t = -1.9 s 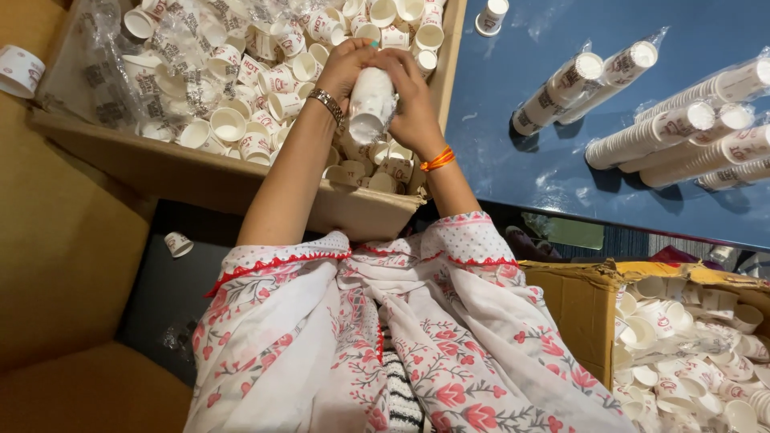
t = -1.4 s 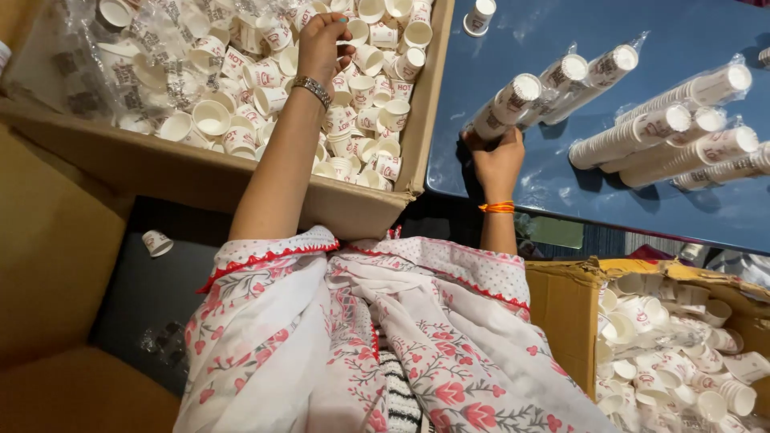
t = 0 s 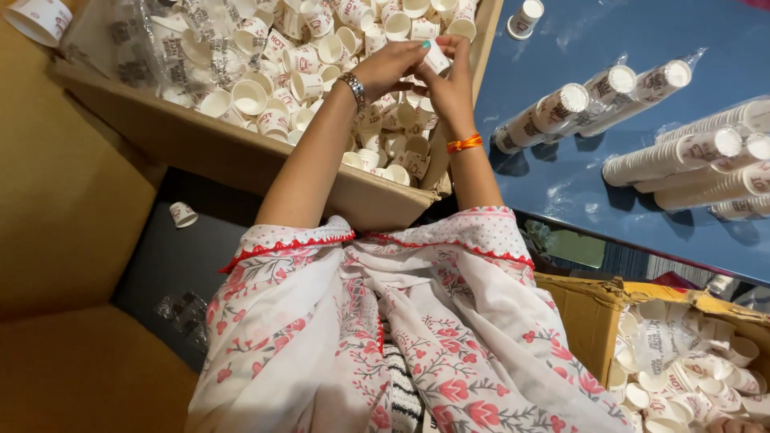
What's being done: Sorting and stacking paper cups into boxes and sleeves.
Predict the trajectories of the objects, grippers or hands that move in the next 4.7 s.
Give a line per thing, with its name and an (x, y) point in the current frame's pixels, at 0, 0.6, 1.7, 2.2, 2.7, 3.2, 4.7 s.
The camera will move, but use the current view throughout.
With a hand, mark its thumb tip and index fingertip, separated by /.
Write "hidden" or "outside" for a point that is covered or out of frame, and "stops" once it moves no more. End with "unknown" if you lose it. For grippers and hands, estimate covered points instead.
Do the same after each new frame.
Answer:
short stack of paper cups: (436, 57) (420, 79) (423, 68) (426, 71) (407, 82) (407, 71) (408, 81)
white printed paper cup: hidden hidden hidden (375, 37) (378, 76) (381, 50) hidden
left hand: (427, 43)/(430, 57) (338, 79)/(326, 68) (347, 87)/(344, 66) (367, 35)/(369, 34) (381, 67)/(387, 69) (381, 39)/(387, 45) (360, 44)/outside
right hand: (419, 64)/(437, 42) (407, 87)/(412, 59) (409, 75)/(421, 50) (413, 79)/(427, 51) (394, 92)/(399, 66) (395, 85)/(408, 37) (392, 93)/(418, 61)

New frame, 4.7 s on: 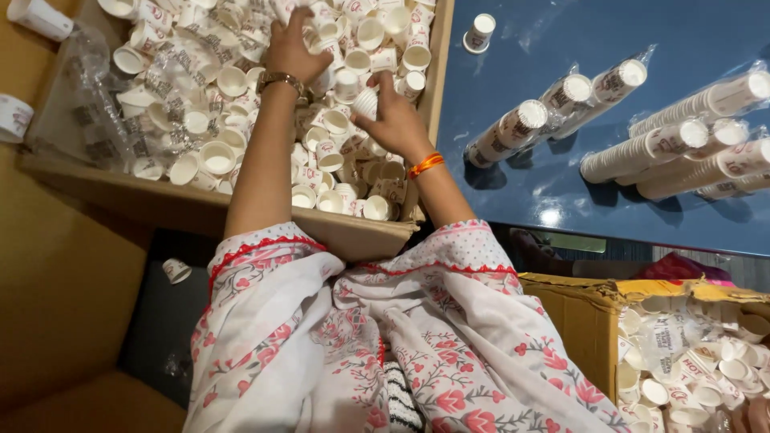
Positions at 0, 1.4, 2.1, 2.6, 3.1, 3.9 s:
short stack of paper cups: (367, 103) (366, 83) (380, 76) (365, 83) (369, 90) (380, 96)
left hand: (322, 70)/(306, 24) (344, 50)/(320, 42) (352, 137)/(351, 122) (328, 50)/(311, 35) (363, 58)/(371, 55) (352, 97)/(342, 80)
right hand: (353, 117)/(374, 83) (354, 106)/(369, 50) (368, 96)/(392, 43) (356, 106)/(371, 53) (355, 103)/(362, 64) (365, 108)/(384, 68)

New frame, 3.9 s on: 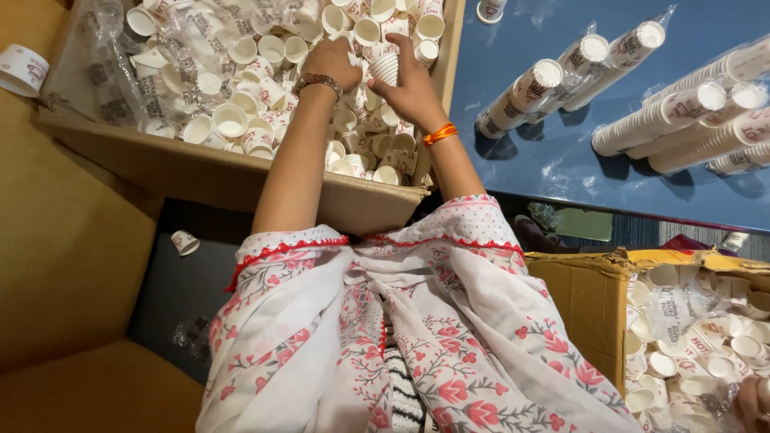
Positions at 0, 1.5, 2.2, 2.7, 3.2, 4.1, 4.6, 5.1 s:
short stack of paper cups: (385, 69) (374, 97) (403, 70) (551, 112) outside (733, 339) (705, 311) (696, 293)
left hand: (357, 72)/(346, 53) (129, 33)/(119, 17) (409, 72)/(399, 34) (583, 93)/(569, 83) outside (763, 349)/(757, 339) (758, 300)/(742, 306) (747, 278)/(735, 285)
right hand: (370, 82)/(390, 37) (364, 113)/(369, 79) (398, 99)/(419, 37) (533, 138)/(576, 102) outside outside outside outside

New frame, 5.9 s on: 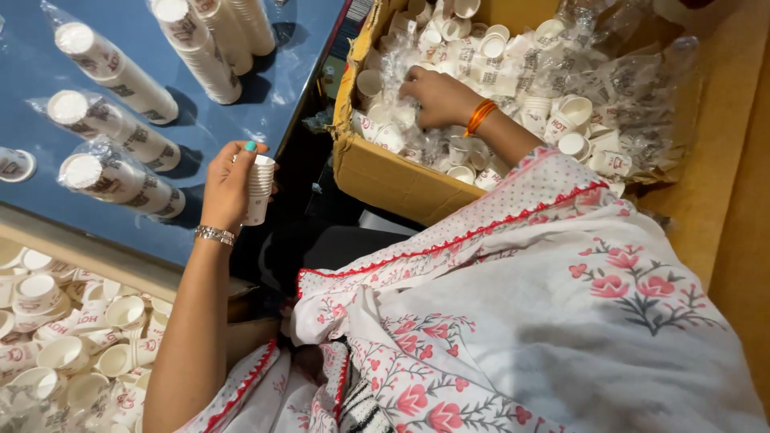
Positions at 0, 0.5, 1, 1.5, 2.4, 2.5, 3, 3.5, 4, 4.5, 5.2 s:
short stack of paper cups: (257, 190) (292, 191) (246, 207) outside outside outside outside outside outside outside outside
bunch of clear plastic sleeves: (403, 102) (377, 116) (225, 122) outside outside outside stops
left hand: (251, 146)/(263, 151) (298, 168)/(252, 101) (239, 165)/(236, 133) outside outside outside outside (59, 324)/(22, 311) outside outside outside
right hand: (427, 119)/(405, 96) (410, 108)/(399, 95) (250, 171)/(231, 125) outside outside outside outside outside outside outside outside

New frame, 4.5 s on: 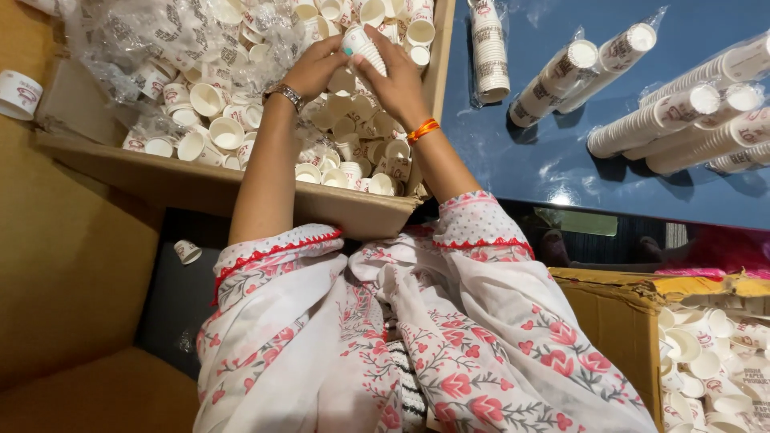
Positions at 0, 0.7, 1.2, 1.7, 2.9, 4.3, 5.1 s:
short stack of paper cups: (366, 53) (349, 57) (372, 53) (359, 88) (333, 92) (317, 144) hidden
white woven sack: hidden hidden hidden hidden hidden outside (492, 54)
left hand: (348, 54)/(354, 52) (329, 35)/(337, 52) (349, 131)/(357, 89) (338, 69)/(332, 60) (334, 76)/(331, 70) (289, 117)/(284, 98) (160, 34)/outside
right hand: (359, 59)/(370, 26) (335, 81)/(348, 16) (355, 57)/(377, 26) (358, 109)/(360, 61) (325, 109)/(334, 67) outside unknown

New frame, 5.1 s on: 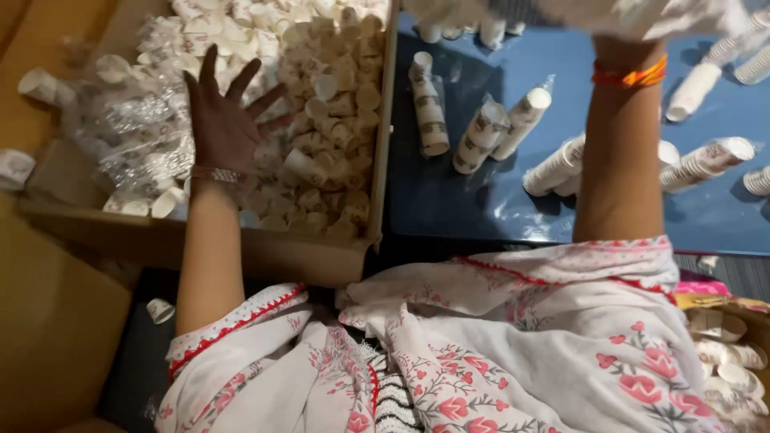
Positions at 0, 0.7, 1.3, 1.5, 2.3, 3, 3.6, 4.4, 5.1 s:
white woven sack: (493, 108) (168, 262) (158, 233) (211, 201) (235, 198) (199, 215) (230, 184) (315, 197) (275, 230)
left hand: (189, 82)/(218, 48) (15, 234)/outside (185, 205)/(154, 143) (175, 192)/(155, 133) (132, 226)/(83, 173) (142, 229)/(111, 189) (93, 200)/outside (260, 188)/(265, 195) (193, 227)/(168, 200)

